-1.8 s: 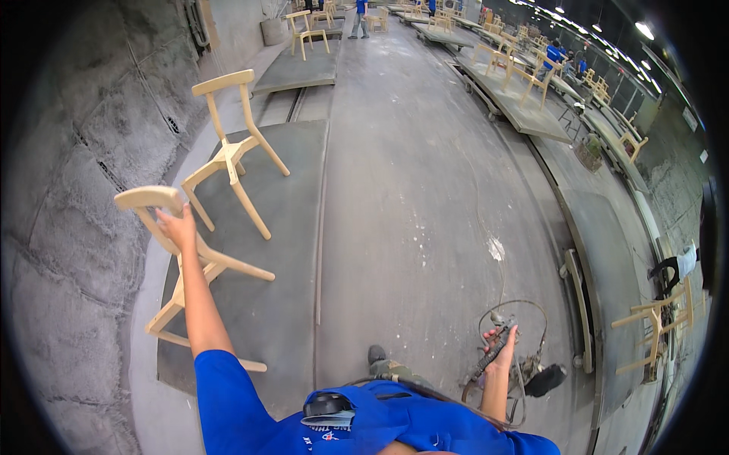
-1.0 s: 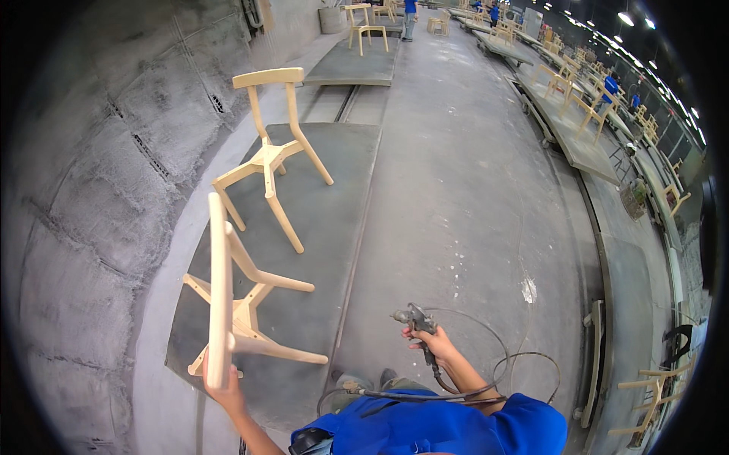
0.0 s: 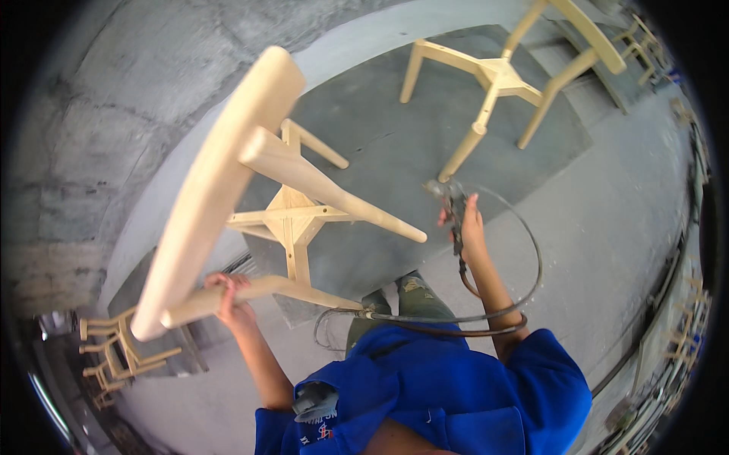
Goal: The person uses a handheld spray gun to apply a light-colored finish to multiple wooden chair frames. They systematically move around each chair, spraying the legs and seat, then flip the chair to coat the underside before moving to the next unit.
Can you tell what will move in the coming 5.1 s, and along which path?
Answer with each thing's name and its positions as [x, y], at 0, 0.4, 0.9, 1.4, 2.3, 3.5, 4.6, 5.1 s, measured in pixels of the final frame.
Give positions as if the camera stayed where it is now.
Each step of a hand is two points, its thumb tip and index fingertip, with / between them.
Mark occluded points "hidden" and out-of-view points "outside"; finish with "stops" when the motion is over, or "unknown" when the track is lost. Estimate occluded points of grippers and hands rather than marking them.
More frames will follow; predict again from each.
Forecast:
light wooden chair frame: [279, 210] [262, 187] [241, 168] [217, 162] [209, 159] [202, 161] [226, 178] [229, 190]
metal spray gun: [452, 202] [385, 151] [441, 236] [299, 204] [277, 218] [287, 209] [162, 171] [87, 276]
spray gun hose: [439, 323] [396, 263] [422, 317] [336, 287] [299, 307] [305, 320] [268, 370] [251, 418]
left hand: [230, 285]/[221, 278] [165, 240]/[167, 225] [262, 252]/[253, 259] [265, 258]/[261, 261] [245, 245]/[242, 248] [243, 242]/[242, 246] [304, 284]/[303, 288] [313, 284]/[313, 287]
right hand: [475, 193]/[444, 203] [404, 134]/[379, 154] [449, 220]/[434, 236] [309, 193]/[300, 211] [290, 207]/[274, 216] [295, 218]/[291, 213] [161, 198]/[177, 158] [85, 285]/[108, 267]

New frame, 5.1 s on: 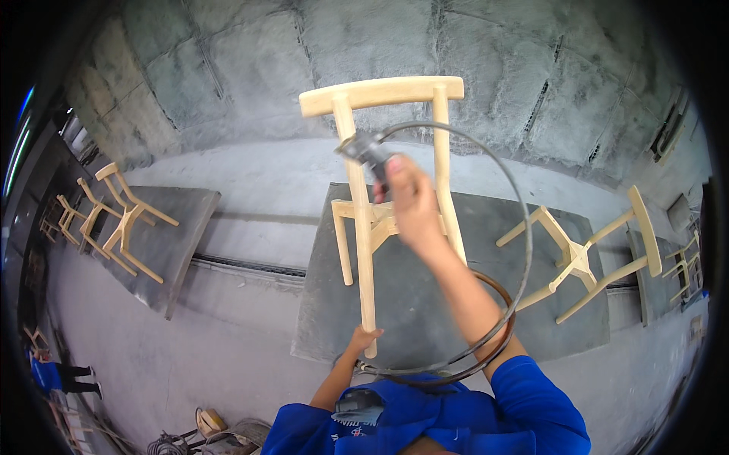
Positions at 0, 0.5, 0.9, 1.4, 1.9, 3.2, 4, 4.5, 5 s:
light wooden chair frame: [385, 216] [417, 247] [431, 256] stops
metal spray gun: [369, 155] [583, 257] [583, 345] [515, 343] [485, 365] [474, 352] [438, 380] [380, 365] [356, 334]
spray gun hose: [433, 373] [488, 391] [513, 399] [468, 430] [421, 449] outside [356, 452] [320, 447] [283, 429]
left hand: [382, 330]/[377, 333] [378, 296]/[362, 286] [394, 290]/[380, 284] [391, 398]/[381, 412] [350, 443]/[333, 439] [347, 442]/[332, 431] [307, 416]/[302, 406] [263, 394]/[262, 382] [242, 361]/[252, 356]
right hand: [396, 161]/[378, 173] [603, 264]/[574, 255] [608, 347]/[573, 342] [536, 335]/[510, 338] [494, 357]/[481, 362] [473, 351]/[466, 355] [449, 380]/[434, 378] [370, 364]/[375, 367] [348, 344]/[362, 338]

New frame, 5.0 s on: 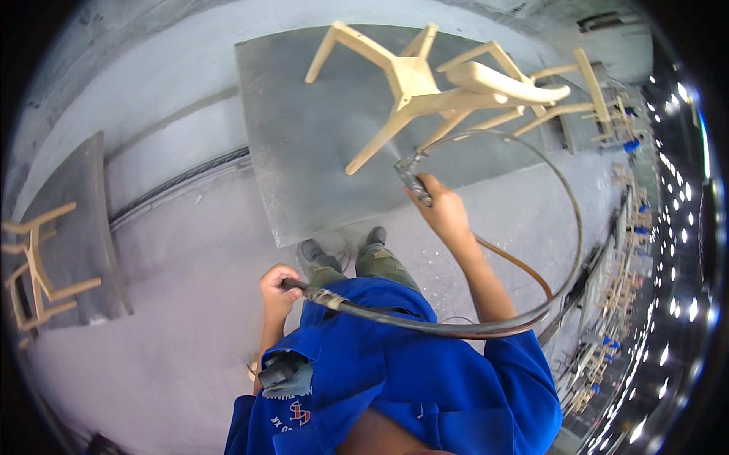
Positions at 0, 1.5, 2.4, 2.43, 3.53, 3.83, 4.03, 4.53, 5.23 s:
light wooden chair frame: [416, 85] [414, 82] [436, 93] stops
metal spray gun: [412, 177] [538, 233] [601, 220] [597, 219] [452, 185] [489, 167] [552, 179] [518, 186] [422, 205]
spray gun hose: [410, 325] [494, 300] [581, 281] [580, 281] [453, 285] [469, 287] [494, 294] [489, 294] [458, 288]
left hand: [301, 290]/[293, 275] [429, 80]/[415, 55] [543, 156]/[543, 136] [532, 162]/[533, 146] [417, 293]/[404, 291] [400, 269]/[389, 264] [425, 253]/[416, 243] [446, 288]/[435, 276] [447, 296]/[434, 287]
right hand: [410, 192]/[420, 179] [552, 241]/[536, 226] [606, 249]/[597, 218] [603, 248]/[593, 217] [451, 188]/[453, 177] [486, 179]/[490, 157] [542, 193]/[560, 170] [513, 186]/[516, 176] [425, 193]/[419, 200]

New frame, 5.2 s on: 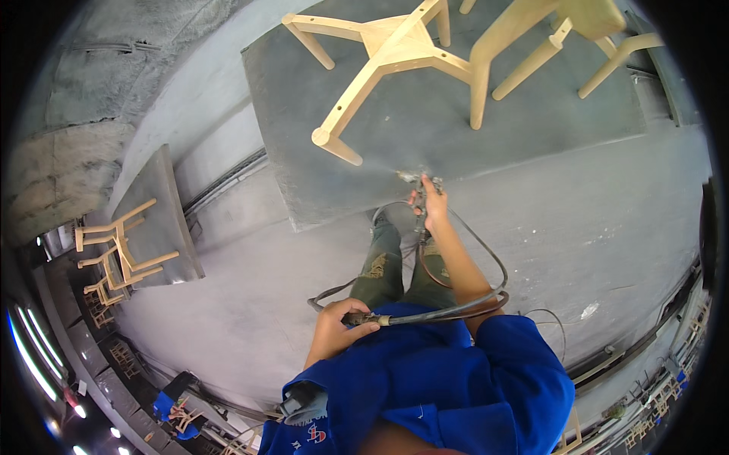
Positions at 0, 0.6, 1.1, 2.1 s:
light wooden chair frame: [399, 43] [399, 43] [399, 43] [369, 110]
metal spray gun: [423, 191] [392, 123] [420, 181] [509, 259]
spray gun hose: [427, 316] [379, 255] [398, 260] [462, 327]
left hand: [376, 327]/[365, 312] [321, 261]/[334, 255] [328, 189]/[333, 181] [379, 189]/[389, 199]
right hand: [425, 176]/[421, 185] [420, 118]/[389, 116] [434, 171]/[421, 178] [537, 264]/[500, 253]

